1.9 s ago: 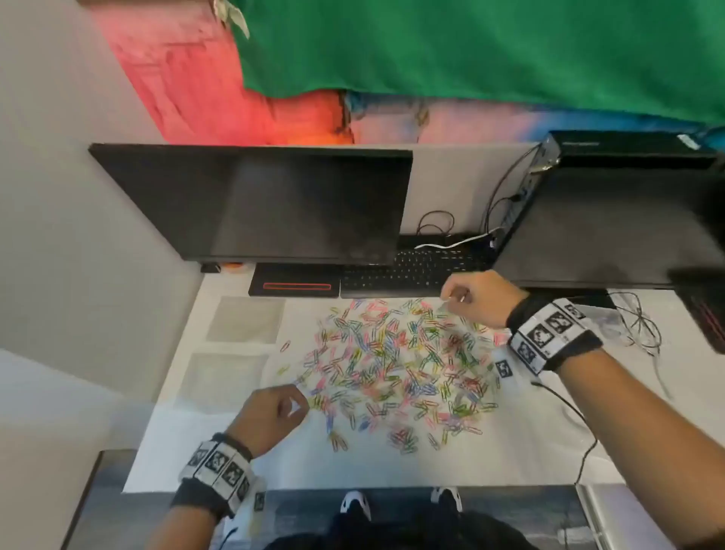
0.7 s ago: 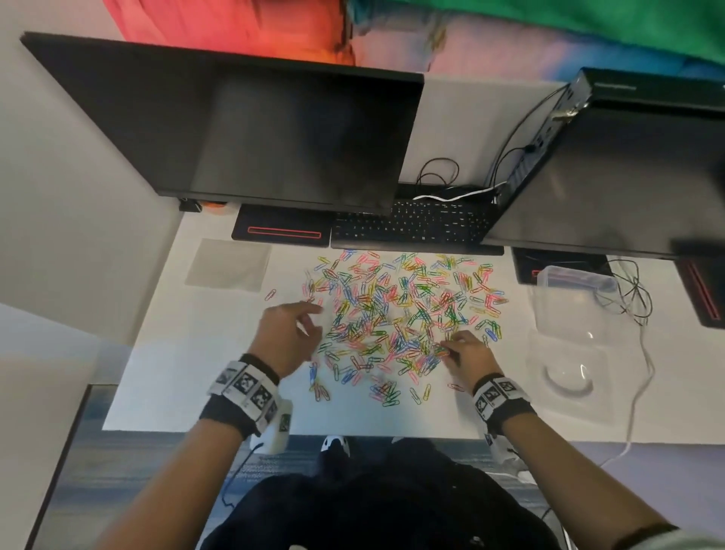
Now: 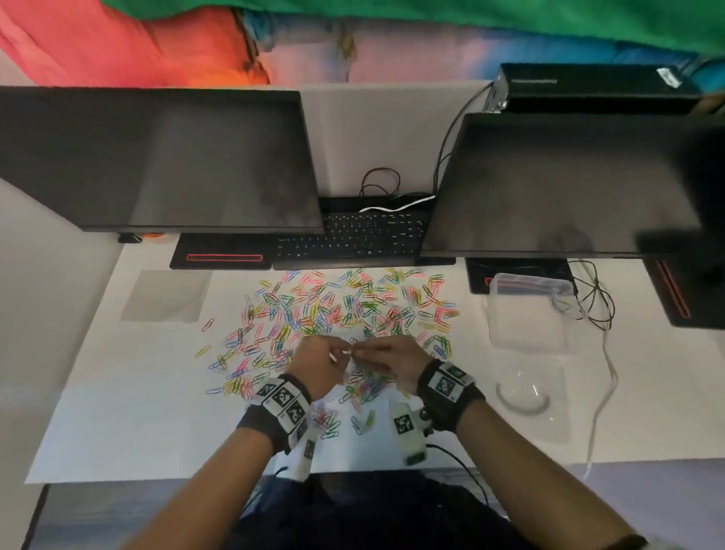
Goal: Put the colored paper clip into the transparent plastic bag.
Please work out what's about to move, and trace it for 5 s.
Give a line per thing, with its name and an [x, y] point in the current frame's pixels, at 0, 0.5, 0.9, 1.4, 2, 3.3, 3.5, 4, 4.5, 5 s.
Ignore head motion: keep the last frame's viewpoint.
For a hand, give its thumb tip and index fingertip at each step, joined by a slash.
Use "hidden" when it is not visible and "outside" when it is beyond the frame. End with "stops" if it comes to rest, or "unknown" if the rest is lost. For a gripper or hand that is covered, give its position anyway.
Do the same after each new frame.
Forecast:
transparent plastic bag: [350, 350] [358, 344] [356, 324] [357, 332] [375, 340] [363, 318] [363, 320] [368, 323] [375, 334] [375, 343]
left hand: [342, 352]/[353, 351] [357, 332]/[368, 330] [338, 313]/[351, 308] [343, 319]/[351, 310] [360, 332]/[369, 325] [348, 311]/[358, 302] [350, 314]/[360, 306] [353, 319]/[364, 310] [362, 327]/[372, 322] [369, 317]/[380, 321]
right hand: [359, 355]/[355, 349] [370, 341]/[368, 350] [427, 361]/[437, 326] [408, 378]/[392, 362] [403, 329]/[396, 327] [419, 412]/[422, 355] [401, 421]/[404, 357] [392, 373]/[388, 373] [412, 321]/[409, 310] [383, 329]/[380, 330]

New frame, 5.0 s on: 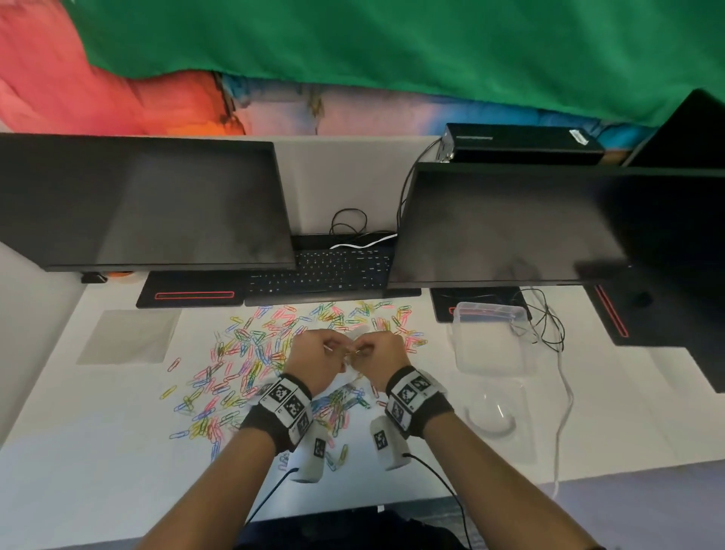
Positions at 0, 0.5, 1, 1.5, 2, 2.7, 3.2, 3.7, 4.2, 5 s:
transparent plastic bag: [346, 369] [353, 362] [314, 350] [314, 359] [339, 363] [360, 366] [353, 356] [334, 351] [336, 358] [355, 364]
left hand: [340, 346]/[351, 349] [343, 342]/[354, 342] [294, 333]/[306, 330] [295, 350]/[305, 345] [321, 356]/[330, 345] [358, 360]/[367, 363] [335, 349]/[345, 346] [316, 349]/[323, 342] [320, 355]/[325, 346] [343, 357]/[351, 356]
right hand: [353, 358]/[351, 358] [367, 351]/[349, 357] [382, 424]/[392, 368] [354, 390]/[346, 388] [367, 349]/[367, 345] [367, 369]/[362, 380] [382, 354]/[375, 344] [367, 411]/[376, 372] [380, 382]/[369, 371] [368, 351]/[364, 342]

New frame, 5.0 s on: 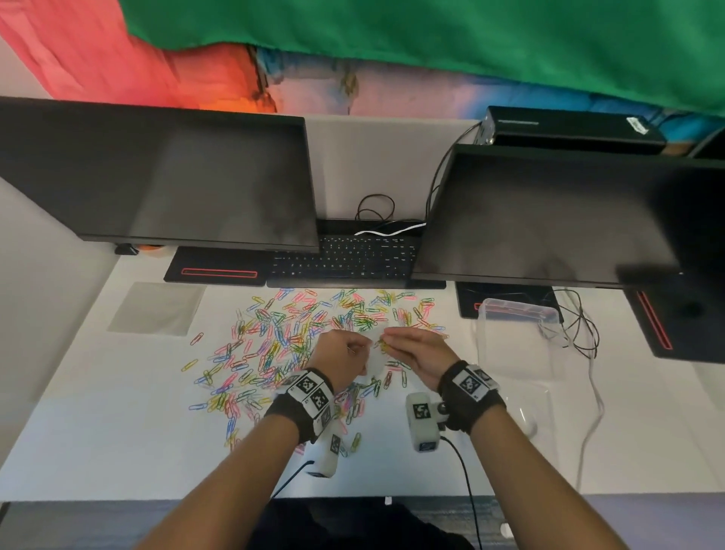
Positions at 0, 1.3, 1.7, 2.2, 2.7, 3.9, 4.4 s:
transparent plastic bag: [374, 354] [356, 335] [359, 338] [376, 344] [382, 348] [353, 337] [367, 339]
left hand: [362, 346]/[370, 345] [337, 329]/[345, 324] [344, 335]/[350, 331] [365, 339]/[368, 340] [381, 340]/[381, 342] [341, 334]/[345, 333] [354, 335]/[359, 335]
right hand: [388, 342]/[384, 332] [405, 369]/[395, 339] [412, 361]/[402, 353] [395, 336]/[392, 326] [389, 348]/[382, 353] [398, 339]/[387, 328] [403, 326]/[399, 318]

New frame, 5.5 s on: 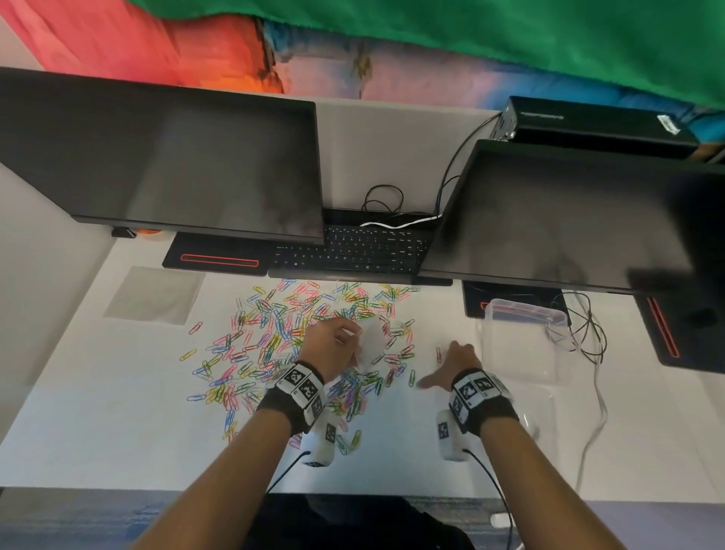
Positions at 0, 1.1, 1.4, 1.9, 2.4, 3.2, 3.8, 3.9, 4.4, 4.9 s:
transparent plastic bag: [369, 342] [353, 338] [367, 336] [359, 333] [340, 318] [313, 313] [343, 325] [344, 325] [345, 327] [345, 318]
left hand: [355, 336]/[360, 335] [338, 335]/[344, 333] [358, 326]/[363, 327] [356, 319]/[364, 321] [329, 299]/[335, 297] [299, 305]/[304, 304] [334, 313]/[340, 313] [334, 313]/[342, 314] [340, 312]/[347, 313] [331, 305]/[340, 303]
right hand: [419, 385]/[452, 345] [397, 323]/[403, 317] [378, 323]/[375, 314] [371, 327]/[363, 329] [407, 299]/[408, 285] [379, 308]/[380, 317] [353, 319]/[347, 314] [356, 320]/[348, 315] [356, 319]/[345, 319] [367, 306]/[358, 298]

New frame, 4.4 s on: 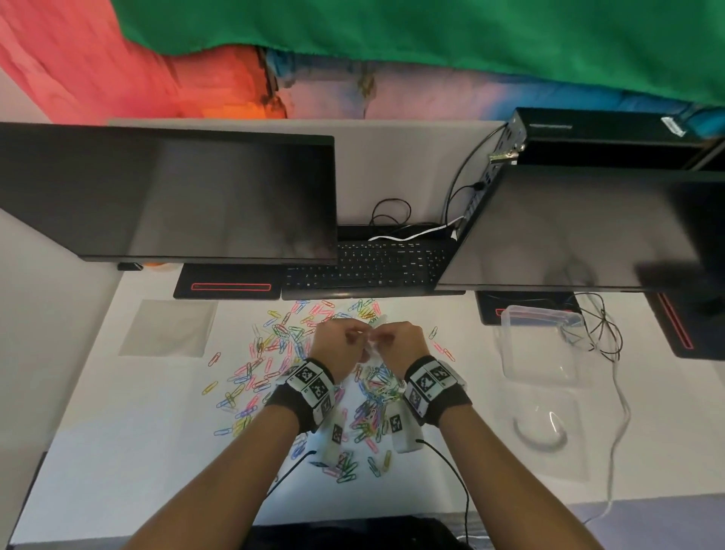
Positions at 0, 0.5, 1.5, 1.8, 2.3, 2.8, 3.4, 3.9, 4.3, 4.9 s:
transparent plastic bag: [369, 349] [370, 341] [330, 357] [334, 359] [352, 362] [362, 356] [337, 348] [333, 350] [340, 351] [355, 353]
left hand: [363, 335]/[370, 335] [355, 329]/[362, 326] [314, 346]/[321, 341] [318, 348]/[327, 342] [344, 344]/[357, 342] [353, 341]/[363, 339] [315, 332]/[324, 329] [310, 336]/[320, 333] [322, 338]/[331, 335] [342, 342]/[353, 339]
right hand: [379, 340]/[369, 341] [392, 328]/[381, 321] [401, 342]/[400, 342] [406, 328]/[405, 323] [357, 351]/[355, 346] [366, 354]/[365, 374] [396, 374]/[404, 331] [387, 348]/[380, 344] [380, 343]/[380, 334] [364, 347]/[355, 341]

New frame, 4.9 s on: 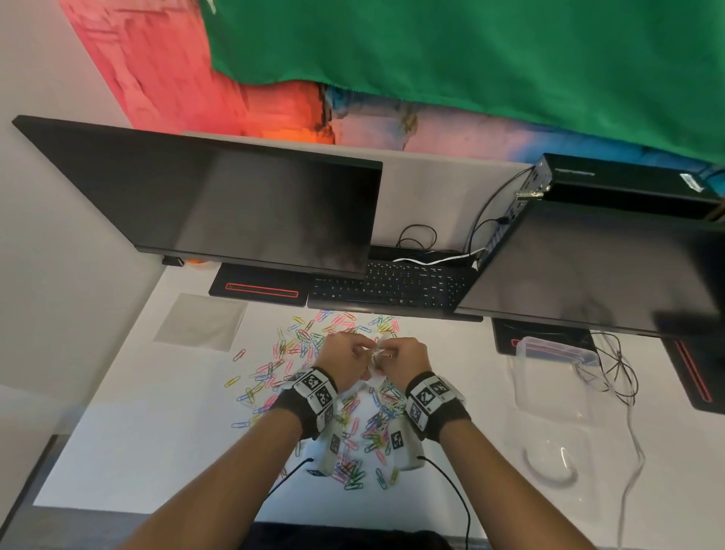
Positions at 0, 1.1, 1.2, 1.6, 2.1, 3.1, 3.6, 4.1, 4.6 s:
transparent plastic bag: [375, 362] [365, 363] [365, 363] [365, 363] [369, 373] [368, 369] [360, 366] [365, 374] [379, 381]
left hand: [364, 350]/[374, 348] [350, 351]/[359, 348] [348, 352]/[358, 347] [347, 353]/[356, 348] [355, 361]/[364, 358] [348, 355]/[359, 352] [338, 352]/[348, 348] [343, 362]/[354, 359] [364, 366]/[377, 366]
right hand: [383, 358]/[376, 351] [389, 423]/[403, 371] [389, 411]/[395, 366] [411, 392]/[404, 389] [416, 381]/[415, 381] [427, 426]/[435, 373] [392, 393]/[382, 383] [413, 387]/[418, 380] [389, 373]/[389, 368]

